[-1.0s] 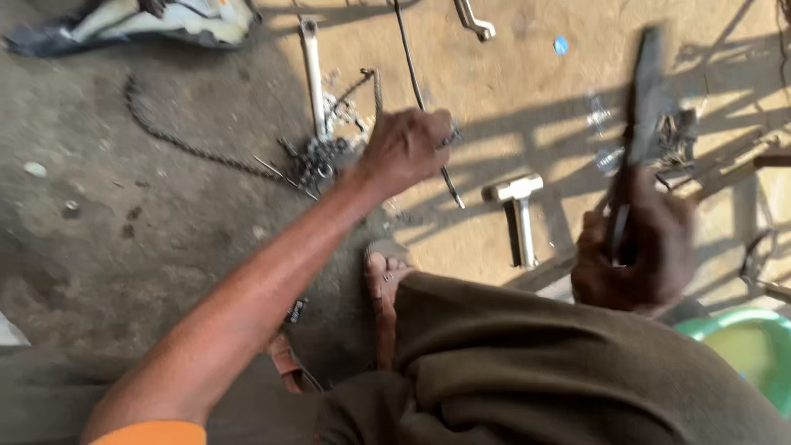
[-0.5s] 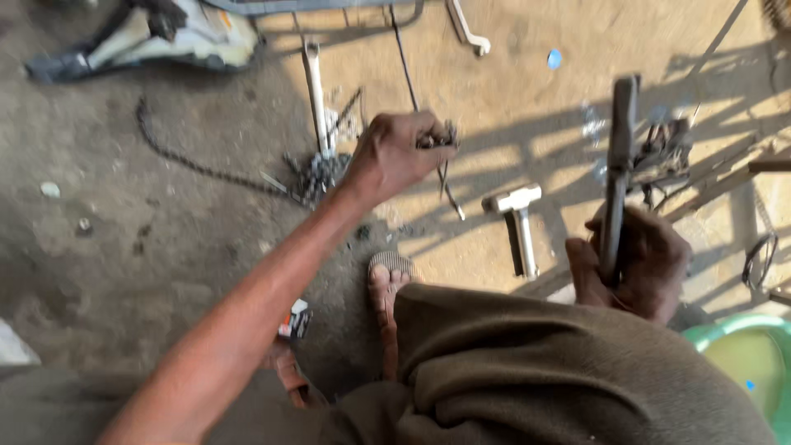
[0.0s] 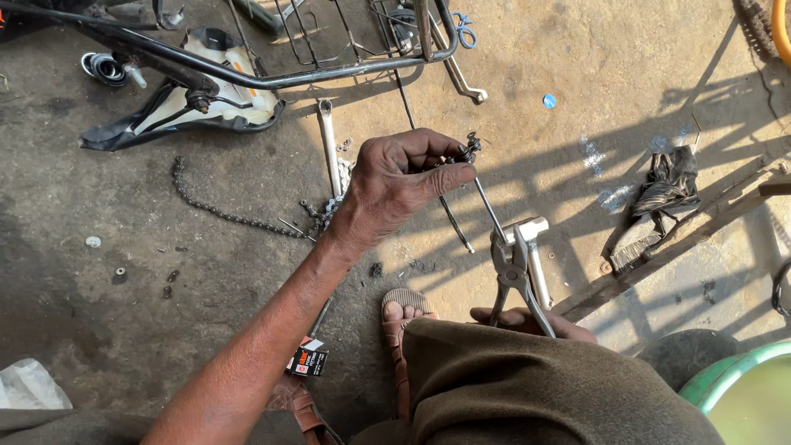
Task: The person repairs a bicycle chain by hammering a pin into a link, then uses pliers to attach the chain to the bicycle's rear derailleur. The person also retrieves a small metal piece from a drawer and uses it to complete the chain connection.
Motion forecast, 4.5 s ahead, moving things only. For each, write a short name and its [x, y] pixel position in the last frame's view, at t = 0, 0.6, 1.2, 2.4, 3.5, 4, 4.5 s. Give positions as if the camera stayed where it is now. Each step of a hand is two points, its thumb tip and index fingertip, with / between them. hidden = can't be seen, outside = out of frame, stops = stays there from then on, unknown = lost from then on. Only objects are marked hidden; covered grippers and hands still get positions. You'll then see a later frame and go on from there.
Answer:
metal pliers: [513, 274] [514, 281] [523, 285] [526, 286] [467, 259] [454, 246] [456, 226]
thin metal rod: [488, 206] [483, 199] [488, 207] [484, 200] [454, 177] [422, 174] [411, 155]
left hand: [467, 178]/[461, 163] [457, 168]/[455, 156] [459, 175]/[460, 160] [452, 169]/[457, 160] [476, 110]/[448, 137] [433, 100]/[400, 137] [403, 85]/[374, 112]
right hand: [523, 325]/[508, 309] [532, 353]/[516, 336] [530, 347]/[515, 331] [532, 349]/[516, 331] [477, 320]/[466, 321] [462, 285]/[456, 304] [473, 283]/[472, 278]

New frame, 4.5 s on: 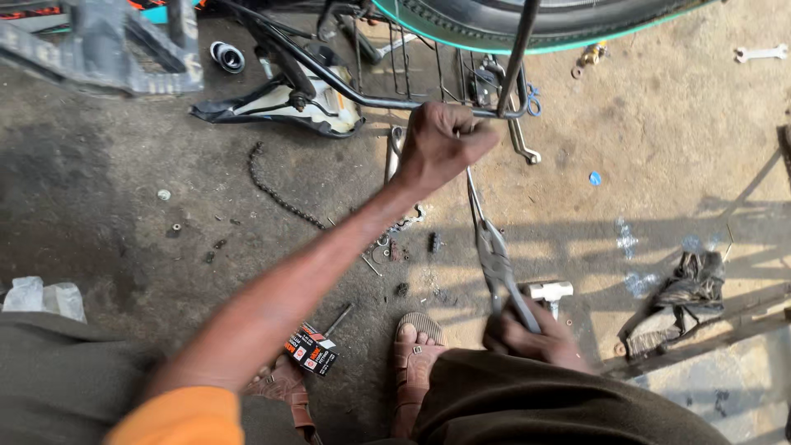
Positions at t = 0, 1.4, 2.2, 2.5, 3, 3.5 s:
metal pliers: [497, 267] [473, 243] [486, 253] [482, 267] [517, 290] [520, 291]
short piece of bicycle chain: hidden hidden hidden [458, 142] [477, 176] [499, 171]
thin metal rod: [473, 193] [435, 177] [453, 183] [466, 183] [502, 207] [511, 210]
left hand: [483, 132]/[451, 148] [445, 122]/[412, 138] [457, 128]/[429, 148] [448, 89]/[461, 133] [478, 154]/[500, 162] [491, 190]/[487, 190]
right hand: [501, 324]/[500, 320] [482, 295]/[484, 288] [476, 303]/[492, 299] [480, 327]/[479, 335] [524, 342]/[512, 354] [520, 345]/[510, 354]

